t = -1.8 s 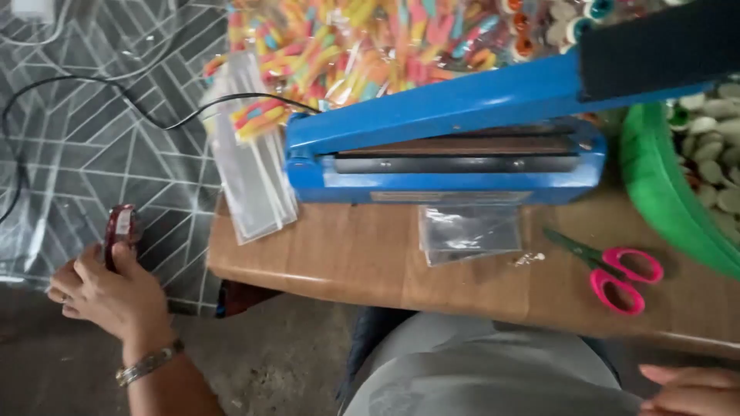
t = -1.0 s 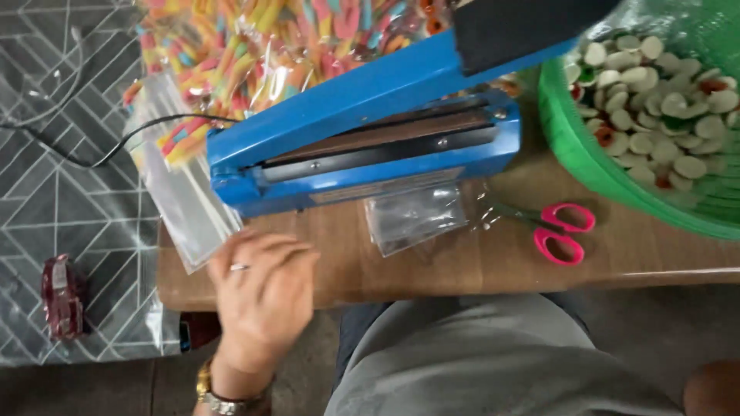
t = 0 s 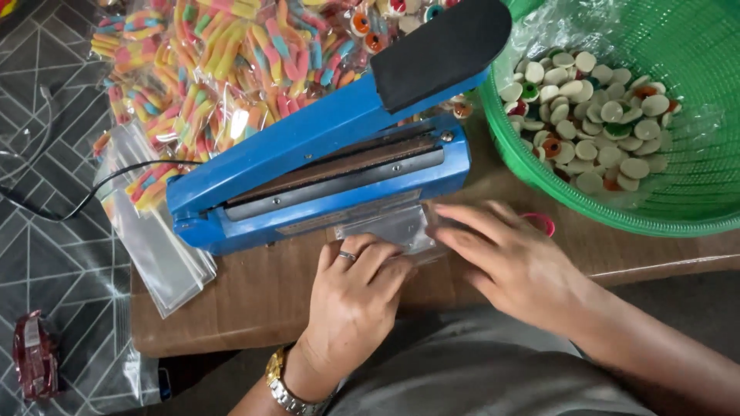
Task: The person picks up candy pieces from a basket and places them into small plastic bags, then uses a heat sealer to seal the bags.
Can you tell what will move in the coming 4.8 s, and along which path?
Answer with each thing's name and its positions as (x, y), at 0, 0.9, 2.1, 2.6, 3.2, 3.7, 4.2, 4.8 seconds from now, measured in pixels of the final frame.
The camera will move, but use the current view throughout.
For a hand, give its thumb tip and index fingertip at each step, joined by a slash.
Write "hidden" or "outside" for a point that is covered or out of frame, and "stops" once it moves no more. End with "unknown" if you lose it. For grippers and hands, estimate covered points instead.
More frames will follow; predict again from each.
small clear plastic bag: (391, 230) (476, 292) (464, 298) (441, 240) (438, 249) (415, 249) (396, 232) (389, 230)
left hand: (401, 263)/(406, 266) (399, 233)/(410, 223) (413, 414)/outside (358, 365)/(348, 365) (347, 373)/(346, 372) (406, 248)/(409, 263) (420, 247)/(425, 233) (378, 227)/(392, 234)
right hand: (470, 263)/(449, 239) (512, 261)/(505, 260) (507, 279)/(503, 280) (493, 254)/(483, 245) (477, 246)/(478, 218) (453, 235)/(454, 203) (427, 220)/(434, 226) (433, 221)/(427, 205)

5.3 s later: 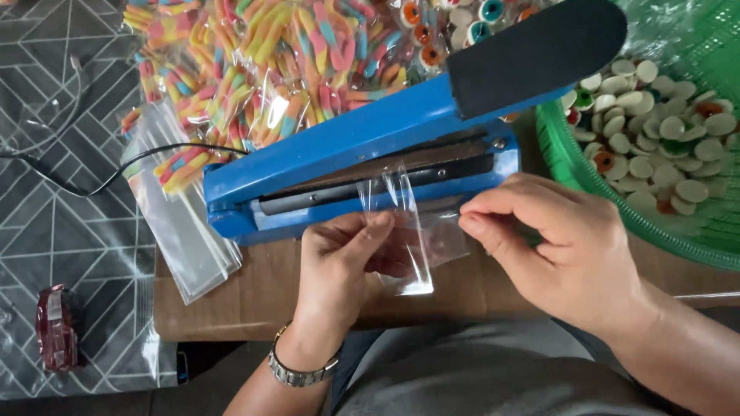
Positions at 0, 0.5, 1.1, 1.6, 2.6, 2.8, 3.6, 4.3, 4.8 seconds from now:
small clear plastic bag: (397, 229) (425, 214) (474, 223) (479, 225) (488, 243) (489, 239) (502, 258) (489, 270) (477, 256)
green eyeball candy: hidden hidden hidden (661, 109) (514, 222) (511, 216) (508, 247) (492, 260) (482, 242)
green eyeball candy: (583, 101) (583, 101) (583, 101) (583, 101) (583, 101) (583, 101) (583, 101) (583, 101) (644, 91)
left hand: (390, 216)/(410, 222) (428, 224)/(434, 224) (481, 224)/(474, 230) (488, 234)/(481, 229) (499, 258)/(502, 247) (502, 251)/(508, 246) (510, 270)/(514, 245) (497, 261)/(498, 250) (485, 258)/(488, 231)
right hand: (467, 220)/(468, 216) (452, 271)/(461, 283) (671, 105)/(653, 79) (660, 120)/(662, 94) (528, 210)/(497, 218) (529, 220)/(515, 213) (512, 251)/(511, 244) (643, 109)/(603, 87) (626, 125)/(635, 94)

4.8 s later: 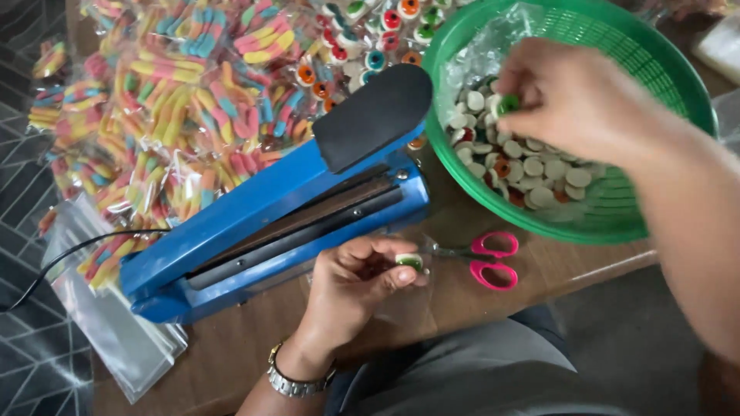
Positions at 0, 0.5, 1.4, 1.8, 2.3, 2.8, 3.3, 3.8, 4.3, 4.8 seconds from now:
small clear plastic bag: (407, 277) (407, 268) (398, 265) (401, 260) (406, 264) (410, 257) (407, 268) (415, 266) (407, 282) (409, 264)
green eyeball candy: (408, 263) (409, 263) hidden hidden (406, 269) (409, 262) (413, 277) stops
green eyeball candy: (505, 106) (423, 243) (404, 257) (416, 263) (409, 247) (412, 243) (399, 257) (409, 245) stops
left hand: (414, 278)/(412, 252) (420, 281)/(420, 244) (410, 270)/(399, 243) (422, 277)/(402, 225) (422, 282)/(426, 257) (414, 274)/(424, 261) (410, 267)/(421, 267) (413, 282)/(432, 265) (415, 271)/(421, 269) (412, 275)/(425, 267)
right hand: (501, 136)/(500, 109) (430, 245)/(424, 237) (410, 265)/(399, 256) (416, 272)/(411, 266) (419, 243)/(407, 237) (415, 258)/(406, 241) (401, 263)/(399, 258) (414, 243)/(410, 244) (402, 261)/(400, 255) (411, 238)/(411, 242)

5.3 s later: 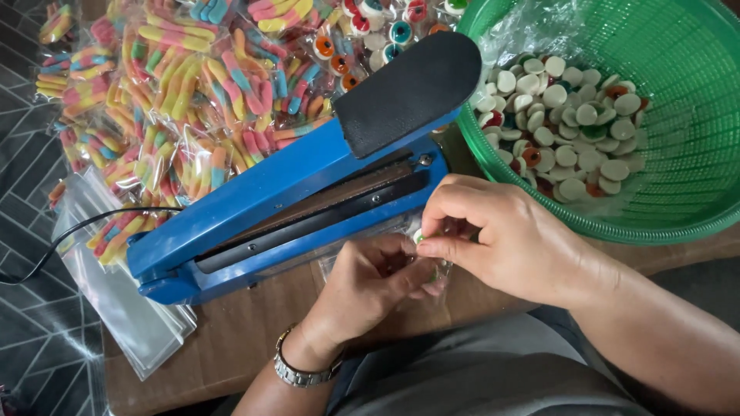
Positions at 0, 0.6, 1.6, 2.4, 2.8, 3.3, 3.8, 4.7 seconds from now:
small clear plastic bag: (430, 263) (428, 258) (419, 266) (425, 253) (419, 250) (432, 260) (424, 248) (412, 261)
green eyeball candy: (434, 273) (427, 264) (421, 273) (419, 270) (407, 264) (425, 282) hidden hidden
green eyeball candy: (421, 238) hidden hidden (435, 235) (428, 236) (437, 240) (426, 237) hidden
left hand: (434, 266)/(439, 270) (437, 277)/(436, 254) (426, 252)/(426, 270) (440, 287)/(442, 274) (432, 266)/(442, 265) (429, 266)/(438, 274) (426, 262)/(431, 270) (427, 261)/(435, 255)
right hand: (422, 250)/(433, 240) (421, 240)/(428, 242) (413, 238)/(416, 237) (442, 224)/(437, 224) (430, 224)/(425, 228) (432, 223)/(428, 225) (425, 220)/(424, 225) (428, 258)/(411, 248)

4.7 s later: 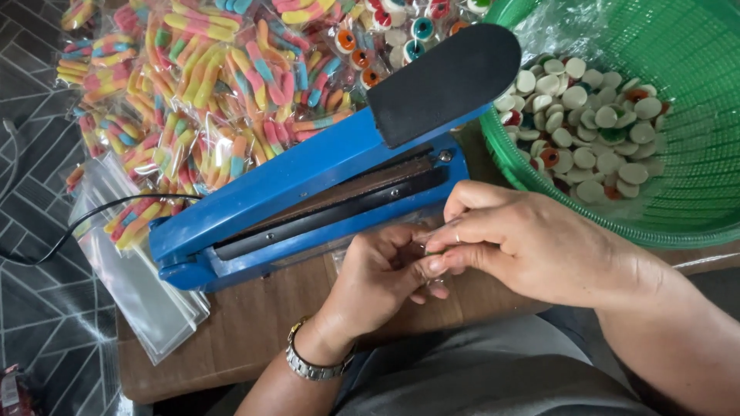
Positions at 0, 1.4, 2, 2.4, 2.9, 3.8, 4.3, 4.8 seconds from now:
small clear plastic bag: (430, 257) (452, 239) (457, 236) (452, 224) (439, 239) (355, 233) (358, 231) (361, 235)
green eyeball candy: hidden (439, 255) (440, 256) (437, 249) (433, 250) hidden hidden (368, 244)
green eyeball candy: hidden hidden (495, 204) (468, 203) (447, 226) (358, 239) (361, 229) (356, 220)
left hand: (447, 257)/(453, 252) (447, 265)/(456, 245) (454, 274)/(464, 244) (447, 265)/(455, 225) (450, 257)/(448, 219) (375, 249)/(379, 247) (370, 247)/(394, 249) (377, 244)/(392, 232)
right hand: (447, 254)/(429, 244) (640, 141)/(632, 135) (510, 196)/(471, 181) (482, 191)/(460, 188) (452, 235)/(440, 226) (377, 299)/(336, 218) (360, 262)/(353, 180) (362, 40)/(364, 8)

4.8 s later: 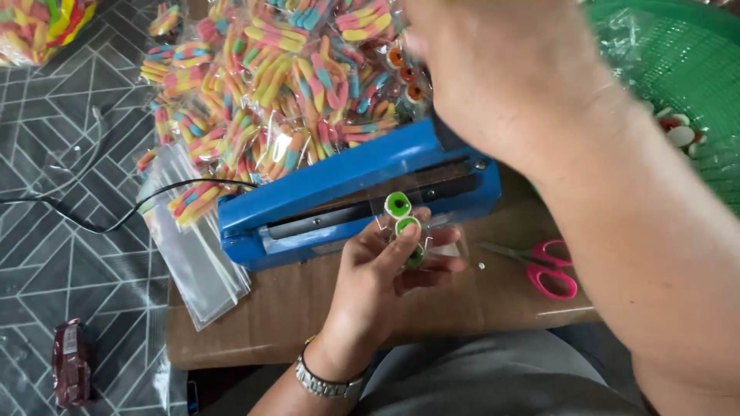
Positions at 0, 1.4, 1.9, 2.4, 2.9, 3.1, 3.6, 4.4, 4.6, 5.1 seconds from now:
small clear plastic bag: (401, 220) (403, 215) (404, 215) (403, 213) (403, 213) (403, 215) (402, 212) (398, 213) (401, 211) (428, 228)
green eyeball candy: (407, 228) (407, 225) (408, 224) (408, 224) (407, 223) (407, 223) (407, 227) (406, 221) (406, 223) (432, 248)
green eyeball candy: (398, 206) (399, 202) (400, 202) (399, 201) (399, 200) (399, 201) (398, 203) (394, 206) (398, 200) (428, 228)
left hand: (416, 226)/(428, 220) (414, 226)/(439, 237) (414, 229)/(440, 236) (415, 231)/(439, 240) (414, 232)/(434, 240) (412, 232)/(431, 238) (415, 233)/(432, 241) (413, 233)/(423, 241) (414, 231)/(430, 231) (441, 264)/(453, 250)
right hand: (420, 50)/(423, 24) (432, 120)/(430, 125) (433, 121)/(433, 129) (440, 120)/(437, 131) (440, 119)/(437, 130) (444, 116)/(437, 130) (426, 140)/(436, 116) (385, 233)/(364, 186) (402, 168)/(421, 179) (436, 220)/(435, 164)

